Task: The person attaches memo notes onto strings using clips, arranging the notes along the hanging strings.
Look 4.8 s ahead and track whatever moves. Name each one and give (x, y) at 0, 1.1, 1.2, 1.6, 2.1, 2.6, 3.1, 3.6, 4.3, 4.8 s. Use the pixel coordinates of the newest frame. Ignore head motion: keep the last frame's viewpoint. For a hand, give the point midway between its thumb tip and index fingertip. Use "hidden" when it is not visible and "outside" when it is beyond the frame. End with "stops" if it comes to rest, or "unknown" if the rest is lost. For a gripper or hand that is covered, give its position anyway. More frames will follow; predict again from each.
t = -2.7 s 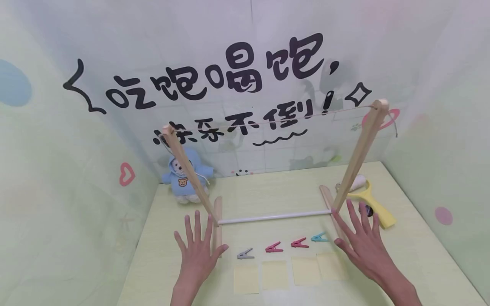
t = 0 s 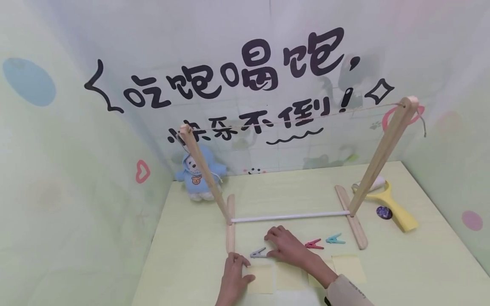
gray clip: (259, 252) (261, 248) (262, 247) (267, 239) (272, 198) (265, 144) (262, 111) (255, 115) (247, 120) (247, 129)
yellow memo note: (260, 280) (260, 273) (259, 272) (258, 266) (254, 223) (255, 167) (256, 142) (255, 139) (251, 140) (251, 141)
left hand: (254, 273) (252, 269) (251, 269) (252, 265) (247, 223) (245, 166) (243, 139) (242, 135) stops
right hand: (267, 249) (267, 249) (266, 247) (267, 237) (275, 199) (270, 141) (266, 102) (256, 109) (246, 116) (252, 117)

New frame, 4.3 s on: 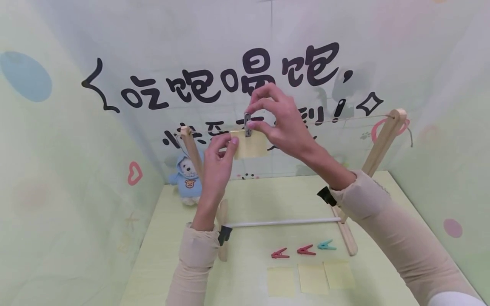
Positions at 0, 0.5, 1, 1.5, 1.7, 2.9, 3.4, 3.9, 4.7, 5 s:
gray clip: (248, 124) (249, 134) stops
left hand: (238, 138) (239, 140) (241, 143) (245, 145) (246, 145) (258, 210) (272, 257) (277, 273) stops
right hand: (247, 120) (253, 122) (302, 175) (331, 209) (334, 213) (341, 225) (338, 225) (303, 237) (286, 254) (287, 254)

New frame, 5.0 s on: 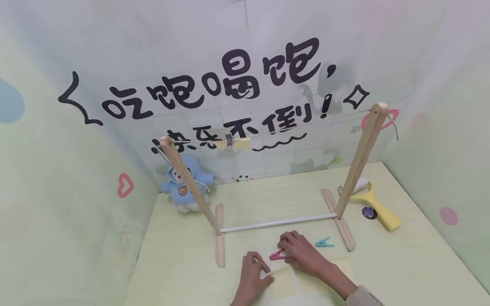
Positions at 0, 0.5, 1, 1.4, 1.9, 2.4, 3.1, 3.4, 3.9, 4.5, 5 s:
pink-red clip: (277, 255) (276, 253) (277, 248) (280, 244) (280, 241) (298, 211) (302, 160) (294, 129) (283, 120) (278, 126) (275, 130)
yellow memo note: (282, 281) (278, 271) (273, 266) (272, 263) (270, 259) (276, 230) (280, 169) (278, 157) (277, 148) stops
left hand: (274, 278) (269, 268) (265, 260) (262, 258) (262, 254) (266, 225) (267, 162) (264, 150) (264, 142) stops
right hand: (283, 256) (284, 255) (282, 250) (280, 248) (283, 243) (301, 212) (310, 158) (302, 126) (288, 116) (280, 123) (279, 126)

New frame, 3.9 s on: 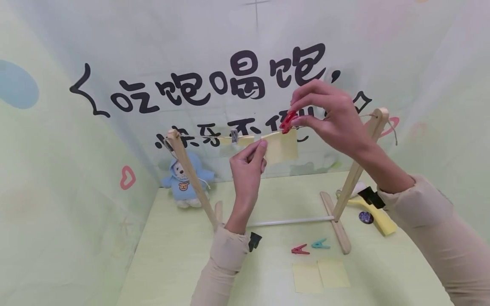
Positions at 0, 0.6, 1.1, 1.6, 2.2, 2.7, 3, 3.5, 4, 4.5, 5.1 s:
pink-red clip: (289, 121) (283, 126) (281, 130) (287, 137) stops
yellow memo note: (281, 148) (281, 147) (282, 150) (282, 149) (281, 147) (280, 145) (276, 119) stops
left hand: (269, 142) (269, 140) (270, 142) (269, 143) (270, 147) (274, 154) (274, 158) (283, 214) (292, 265) (297, 273) (297, 277)
right hand: (293, 117) (285, 123) (284, 126) (321, 138) (357, 193) (365, 221) (365, 228) (359, 231) (350, 232) (328, 233) (304, 247)

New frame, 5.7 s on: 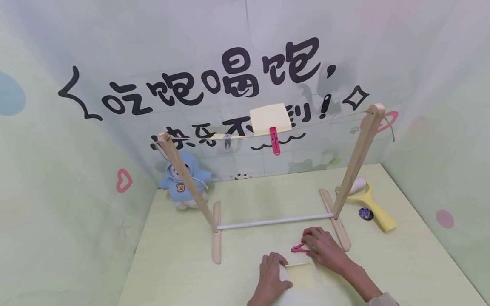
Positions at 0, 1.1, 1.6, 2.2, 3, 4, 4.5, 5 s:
red clip: (299, 248) (307, 238) (322, 208) (327, 134) (319, 114) (317, 115) (315, 118) (313, 120)
yellow memo note: (301, 275) (301, 272) (303, 233) (307, 154) (308, 141) stops
left hand: (292, 277) (294, 271) (293, 233) (296, 153) (296, 142) (300, 139) stops
right hand: (305, 251) (311, 238) (327, 208) (335, 129) (326, 108) (321, 111) (317, 114) (315, 118)

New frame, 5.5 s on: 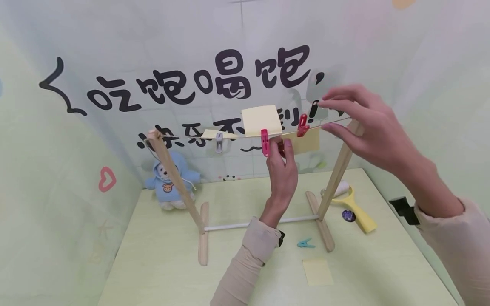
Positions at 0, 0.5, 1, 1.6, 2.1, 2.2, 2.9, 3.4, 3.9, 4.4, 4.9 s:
turquoise clip: (305, 244) (305, 244) (305, 244) (305, 244) (305, 244) (305, 244) (307, 243) (312, 240) (327, 220) (360, 170) (359, 124)
yellow memo note: (318, 273) (318, 273) (318, 273) (318, 273) (318, 273) (318, 273) (317, 268) (316, 266) (317, 249) (326, 182) (338, 150)
left hand: (292, 140) (295, 142) (293, 169) (312, 261) (315, 272) (314, 272) (310, 267) (309, 265) (310, 245) (311, 181) (320, 148)
right hand: (321, 118) (349, 190) (338, 232) (328, 238) (313, 242) (313, 243) (313, 246) (315, 238) (328, 219) (356, 169) (360, 119)

